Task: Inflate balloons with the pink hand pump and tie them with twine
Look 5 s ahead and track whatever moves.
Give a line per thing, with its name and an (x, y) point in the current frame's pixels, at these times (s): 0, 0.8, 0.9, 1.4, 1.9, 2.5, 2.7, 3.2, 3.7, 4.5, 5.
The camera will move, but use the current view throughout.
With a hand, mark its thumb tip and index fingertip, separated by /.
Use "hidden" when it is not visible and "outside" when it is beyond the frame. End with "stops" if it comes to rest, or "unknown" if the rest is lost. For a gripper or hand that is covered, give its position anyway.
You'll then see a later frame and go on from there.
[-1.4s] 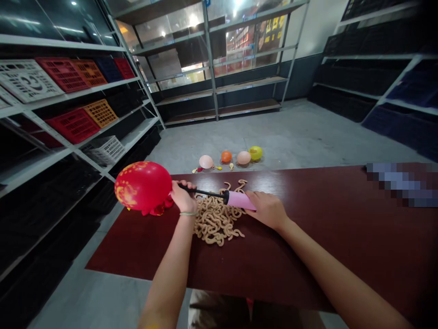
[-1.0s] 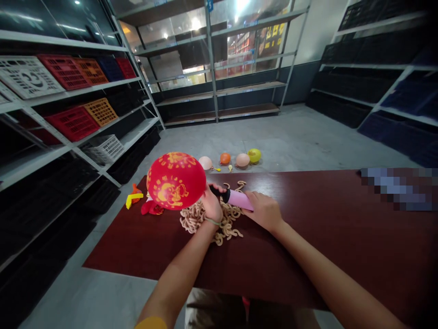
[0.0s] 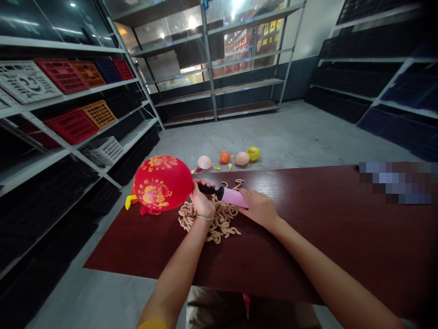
red balloon with gold print: (162, 183) (161, 188) (162, 188) (163, 180) (136, 189) (129, 193) (165, 180) (149, 187) (142, 192) (143, 190) (136, 174)
pink hand pump: (231, 196) (231, 199) (228, 199) (232, 199) (231, 199) (232, 198) (232, 199) (233, 199) (238, 196) (230, 198) (241, 193)
left hand: (197, 178)/(198, 184) (196, 179)/(200, 186) (188, 179)/(194, 185) (194, 179)/(199, 186) (173, 180)/(176, 187) (171, 180)/(174, 186) (196, 180)/(198, 187) (179, 180)/(185, 186) (176, 180)/(181, 184) (180, 180)/(186, 185) (172, 173)/(178, 178)
right hand: (237, 205)/(239, 192) (237, 206)/(239, 193) (237, 207)/(238, 194) (237, 207)/(239, 193) (236, 207)/(239, 193) (239, 204)/(242, 192) (236, 206)/(240, 193) (241, 205)/(241, 193) (246, 201)/(246, 190) (237, 206)/(239, 191) (245, 202)/(246, 187)

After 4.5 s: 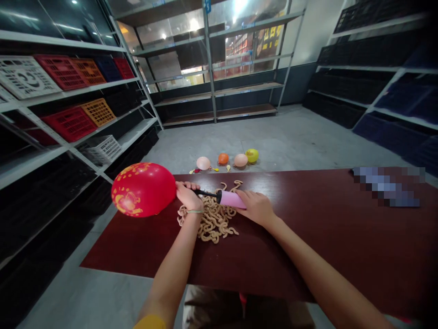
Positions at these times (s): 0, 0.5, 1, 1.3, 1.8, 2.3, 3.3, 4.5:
red balloon with gold print: (144, 189) (138, 173) (177, 164) (196, 159) (205, 163) (215, 167) (222, 159) (220, 164)
pink hand pump: (229, 199) (240, 194) (236, 202) stops
left hand: (181, 180)/(186, 186) (172, 173)/(179, 178) unknown
right hand: (236, 207)/(238, 192) (244, 203)/(246, 189) (243, 205)/(242, 192) (244, 203)/(241, 192) (230, 191)/(220, 187) (210, 189)/(195, 182) (218, 178)/(202, 178) (238, 229)/(236, 229)

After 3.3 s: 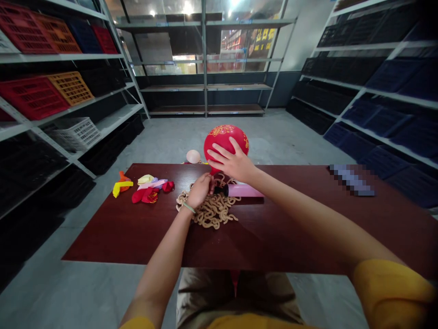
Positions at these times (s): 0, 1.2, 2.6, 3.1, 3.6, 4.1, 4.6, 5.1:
red balloon with gold print: (227, 147) (223, 153) (214, 149) (209, 151) (196, 146) (190, 145) (188, 147) (201, 147)
short beige twine piece: hidden (234, 215) (197, 160) (199, 167) stops
left hand: (211, 175)/(215, 182) (211, 177)/(211, 180) (202, 173)/(203, 175) (202, 172)/(203, 174) (196, 170)/(200, 173) stops
right hand: (221, 166)/(206, 165) (238, 214)/(236, 215) (202, 155)/(203, 158) (205, 161)/(206, 164) (210, 169)/(208, 171) (206, 167)/(204, 166) stops

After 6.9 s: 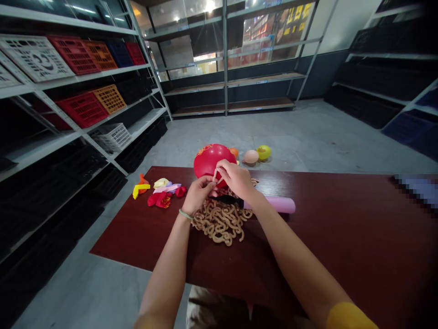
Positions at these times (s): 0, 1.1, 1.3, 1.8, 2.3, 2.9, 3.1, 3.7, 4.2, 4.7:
red balloon with gold print: (214, 164) (224, 167) (222, 166) (220, 167) (216, 165) (216, 165) (216, 166) (209, 166) stops
short beige twine piece: (216, 175) (215, 179) (217, 181) (217, 182) (213, 176) (210, 178) (210, 180) (208, 182) (210, 184) (208, 178)
left hand: (218, 183)/(218, 182) (217, 182)/(220, 183) (219, 184)/(223, 182) (218, 184)/(223, 182) (214, 178)/(216, 180) (217, 180)/(214, 182) (217, 181)/(214, 183) (209, 180)/(206, 180) (212, 183)/(210, 181) (204, 176)/(204, 178)
right hand: (219, 169)/(218, 169) (222, 170)/(212, 168) (227, 173)/(210, 172) (222, 177)/(218, 180) (223, 177)/(223, 180) (218, 175)/(214, 177) (218, 176)/(214, 179) (214, 177)/(213, 179) (216, 179)/(216, 183) (221, 175)/(220, 178)

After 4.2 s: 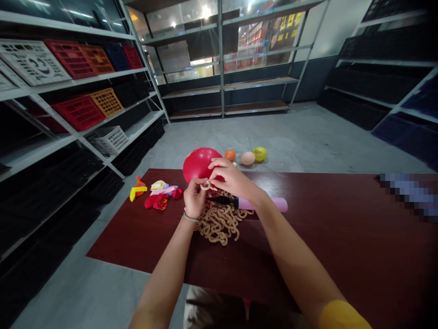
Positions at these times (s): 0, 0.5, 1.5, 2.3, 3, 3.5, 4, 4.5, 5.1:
red balloon with gold print: (203, 167) (205, 168) (229, 162) (232, 168) stops
pink hand pump: (255, 204) (255, 204) (251, 203) (249, 201) (219, 196) (223, 196) (237, 184) (244, 183) (234, 196)
short beige twine piece: (206, 186) (203, 180) (216, 176) hidden hidden hidden hidden hidden hidden
small plain red balloon: (178, 193) (178, 193) (178, 193) (178, 193) (178, 193) (176, 194) (199, 170) (211, 177) (194, 171)
left hand: (208, 184)/(206, 182) (200, 177)/(200, 179) (217, 177)/(216, 176) (206, 184)/(207, 178) (172, 191)/(175, 185) (173, 186)/(175, 193) (190, 171)/(197, 170) (200, 179)/(203, 175) (190, 177)/(189, 169)
right hand: (211, 180)/(212, 184) (216, 176)/(216, 179) (259, 195)/(255, 188) (257, 209)/(252, 194) (227, 204)/(227, 189) (230, 205)/(230, 190) (240, 196)/(244, 180) (245, 195)/(249, 181) (240, 205)/(241, 189)

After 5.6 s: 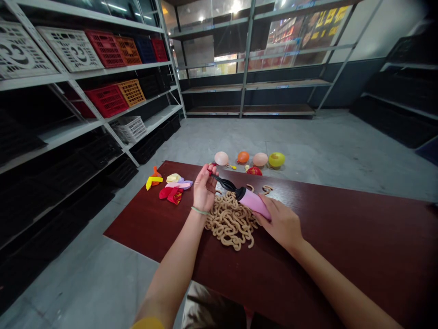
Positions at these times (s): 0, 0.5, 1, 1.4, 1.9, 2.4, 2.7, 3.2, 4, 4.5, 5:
pink hand pump: (250, 201) (251, 200) (254, 197) (249, 200) (251, 200) (258, 196) (256, 198) stops
small plain red balloon: (211, 168) (216, 173) (215, 168) (208, 178) (203, 168) (212, 129) (222, 144) (215, 128) (226, 143) (176, 136) (195, 143)
left hand: (208, 171)/(208, 165) (218, 174)/(211, 163) (221, 177)/(213, 173) (212, 174)/(221, 174) (214, 165)/(218, 171) (230, 141)/(230, 151) (237, 155)/(236, 165) (235, 146)/(233, 156) (236, 161)/(236, 169) (205, 146)/(204, 152) (221, 154)/(220, 161)

